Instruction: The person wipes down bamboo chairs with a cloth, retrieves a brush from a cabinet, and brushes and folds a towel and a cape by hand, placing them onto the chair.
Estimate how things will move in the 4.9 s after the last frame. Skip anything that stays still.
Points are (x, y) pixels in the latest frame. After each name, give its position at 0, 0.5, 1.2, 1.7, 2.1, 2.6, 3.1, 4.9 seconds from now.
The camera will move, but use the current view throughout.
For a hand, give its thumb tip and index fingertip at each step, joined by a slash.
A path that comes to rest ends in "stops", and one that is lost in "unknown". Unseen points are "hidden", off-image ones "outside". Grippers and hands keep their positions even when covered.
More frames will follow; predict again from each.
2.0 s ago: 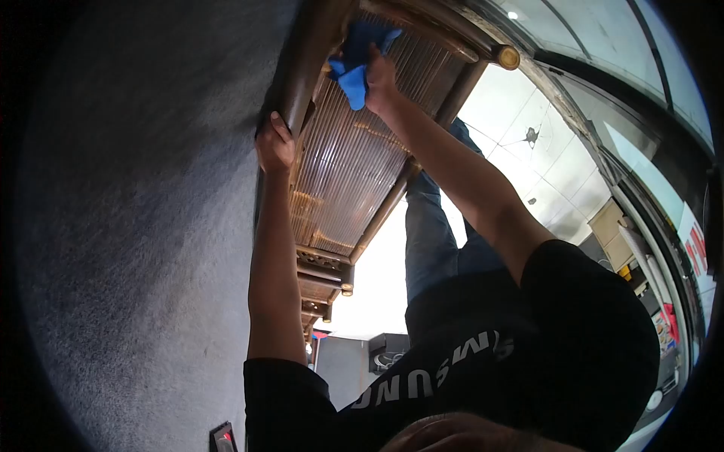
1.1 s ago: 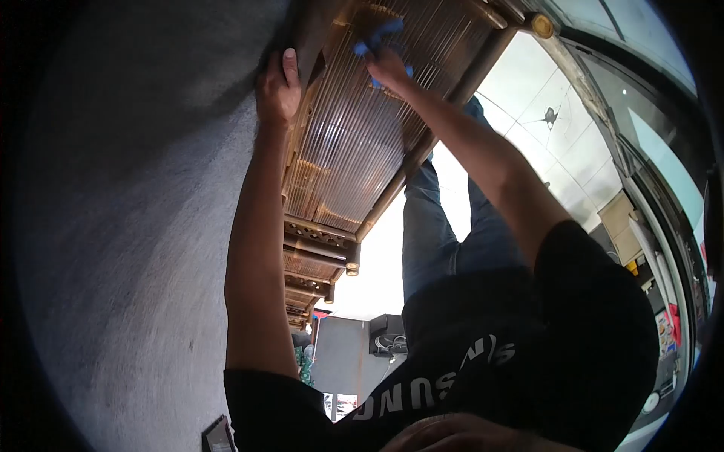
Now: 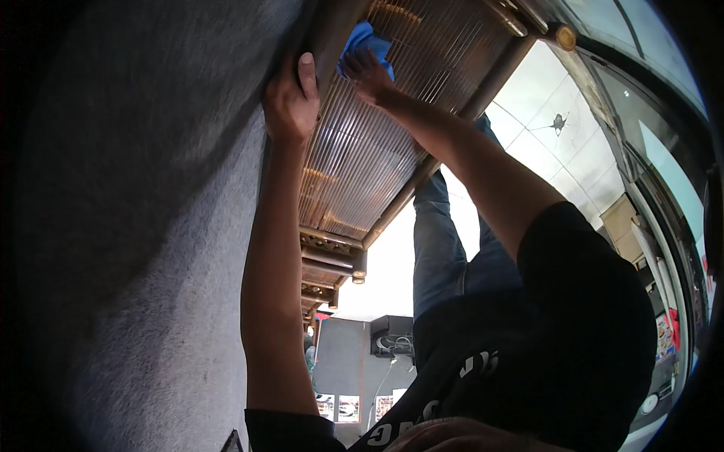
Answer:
blue cleaning cloth: (366, 49) (437, 19) outside outside outside outside outside hidden
left hand: (311, 57)/(302, 61) (309, 58)/(302, 61) (308, 63)/(295, 70) (307, 62)/(292, 63) (306, 57)/(301, 72) (308, 62)/(293, 68) (303, 60)/(299, 76) (307, 58)/(297, 63)
right hand: (348, 77)/(339, 60) outside outside outside outside outside outside outside

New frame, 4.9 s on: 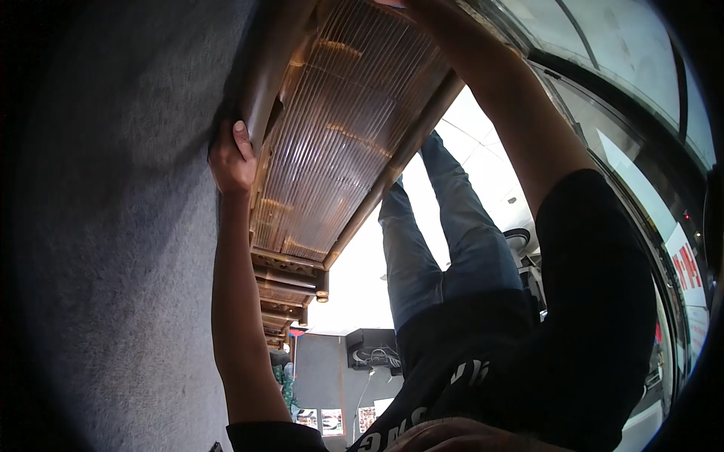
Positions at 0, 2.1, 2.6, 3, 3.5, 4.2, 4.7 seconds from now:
blue cleaning cloth: hidden outside (534, 49) (502, 44) (507, 38) (493, 53) outside
left hand: (240, 123)/(237, 121) (239, 123)/(238, 126) (239, 125)/(235, 125) (240, 124)/(238, 122) (292, 66)/(250, 65) outside outside
right hand: outside outside (544, 34)/(539, 42) (496, 37)/(503, 37) (497, 35)/(506, 37) (470, 18)/(467, 20) outside

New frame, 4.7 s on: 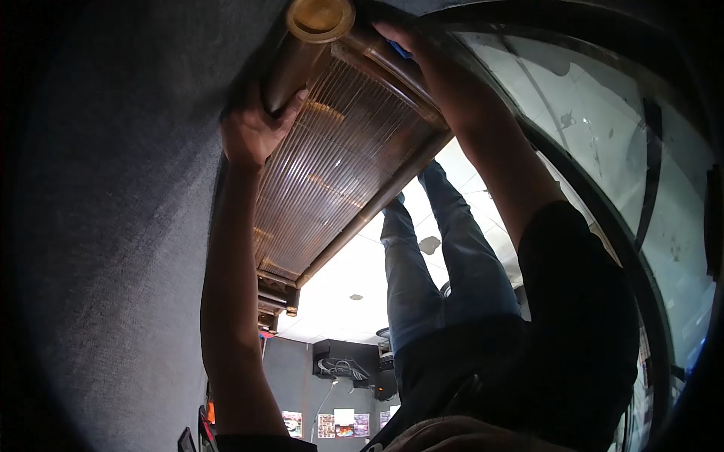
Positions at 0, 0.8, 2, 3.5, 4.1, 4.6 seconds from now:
blue cleaning cloth: (399, 49) hidden (499, 98) (463, 151) (422, 133) (485, 196)
right hand: (366, 25)/(370, 22) (363, 39)/(366, 35) (495, 111)/(501, 109) (490, 136)/(477, 131) (432, 146)/(429, 131) (488, 183)/(492, 188)

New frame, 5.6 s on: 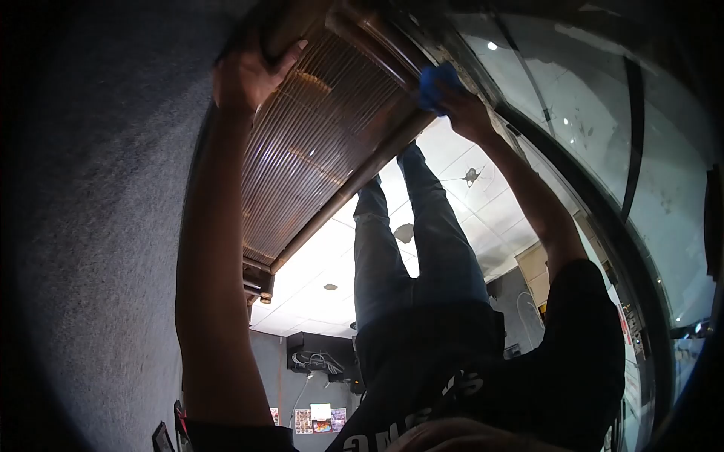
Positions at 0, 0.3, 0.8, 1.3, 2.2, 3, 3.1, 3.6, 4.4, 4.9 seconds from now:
blue cleaning cloth: (437, 87) (453, 80) (386, 10) (433, 61) hidden hidden hidden (389, 16) (462, 100) (451, 165)
left hand: (306, 46)/(262, 29) (274, 42)/(265, 27) (304, 47)/(263, 24) (300, 48)/(264, 25) (303, 43)/(261, 19) (294, 52)/(249, 33) (300, 49)/(254, 26) (303, 45)/(255, 26) (305, 46)/(257, 32) (307, 51)/(257, 36)
right hand: (448, 106)/(438, 96) (443, 63)/(441, 65) (378, 11)/(384, 1) (415, 31)/(410, 34) (404, 35)/(403, 33) (416, 39)/(415, 36) (402, 23)/(400, 22) (398, 31)/(398, 25) (459, 117)/(469, 101) (471, 160)/(465, 153)

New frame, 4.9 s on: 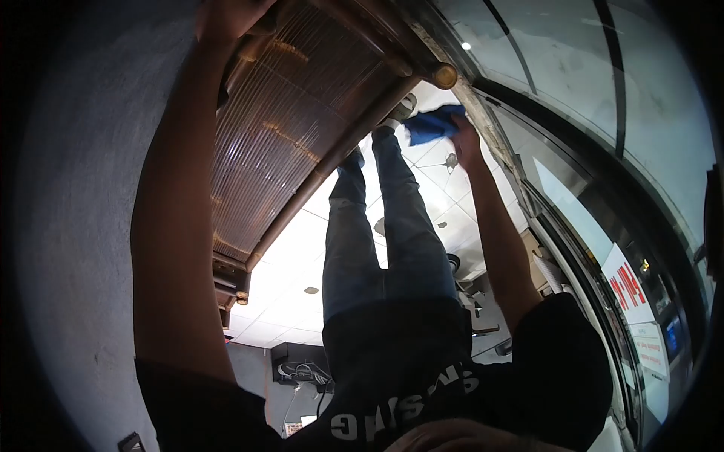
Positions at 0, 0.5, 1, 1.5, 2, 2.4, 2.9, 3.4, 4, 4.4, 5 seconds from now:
blue cleaning cloth: (433, 124) (447, 238) (431, 330) (402, 330) (372, 376) (327, 402) (319, 398) (297, 406) (280, 397) (252, 361) (235, 364)
left hand: outside (325, 116)/(302, 93) (304, 324)/(308, 327) (358, 347)/(355, 340) (381, 385)/(370, 380) (330, 401)/(329, 395) (316, 401)/(320, 397) (292, 412)/(297, 407) (284, 404)/(286, 399) (311, 378)/(315, 375) outside
right hand: (453, 116)/(446, 112) (461, 234)/(457, 223) (460, 341)/(449, 312) (415, 332)/(407, 325) (375, 372)/(368, 368) (330, 411)/(326, 400) (317, 400)/(319, 394) (292, 405)/(293, 398) (271, 395)/(268, 392) (245, 366)/(240, 360) (237, 366)/(235, 361)

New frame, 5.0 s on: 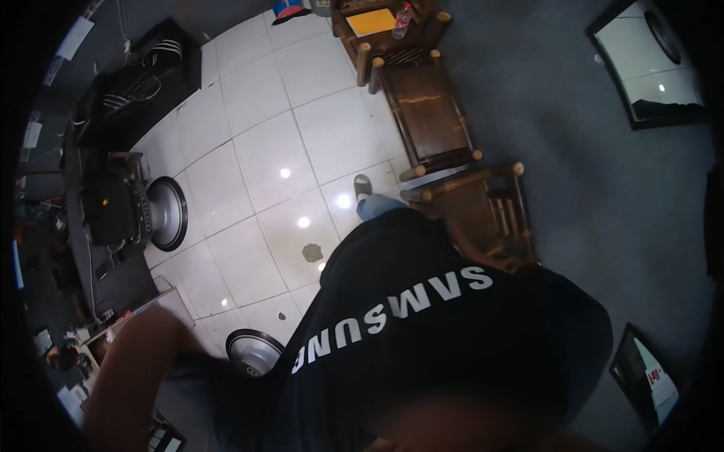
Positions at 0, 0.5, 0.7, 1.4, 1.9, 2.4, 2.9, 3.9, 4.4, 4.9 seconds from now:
blue cleaning cloth: (429, 210) (405, 132) (393, 154) (288, 125) (228, 114) (187, 149) (172, 194) (170, 205) (169, 206) (177, 200)
wooden-handled brush: hidden hidden hidden hidden (114, 353) (114, 353) (114, 353) (117, 353) (108, 356) (103, 310)
right hand: (437, 227)/(443, 232) (400, 125)/(409, 125) (388, 143)/(398, 144) (303, 136)/(314, 137) (221, 111)/(231, 109) (180, 144)/(188, 143) (167, 195)/(177, 189) (167, 205)/(177, 200) (166, 205)/(175, 199) (173, 195)/(183, 192)

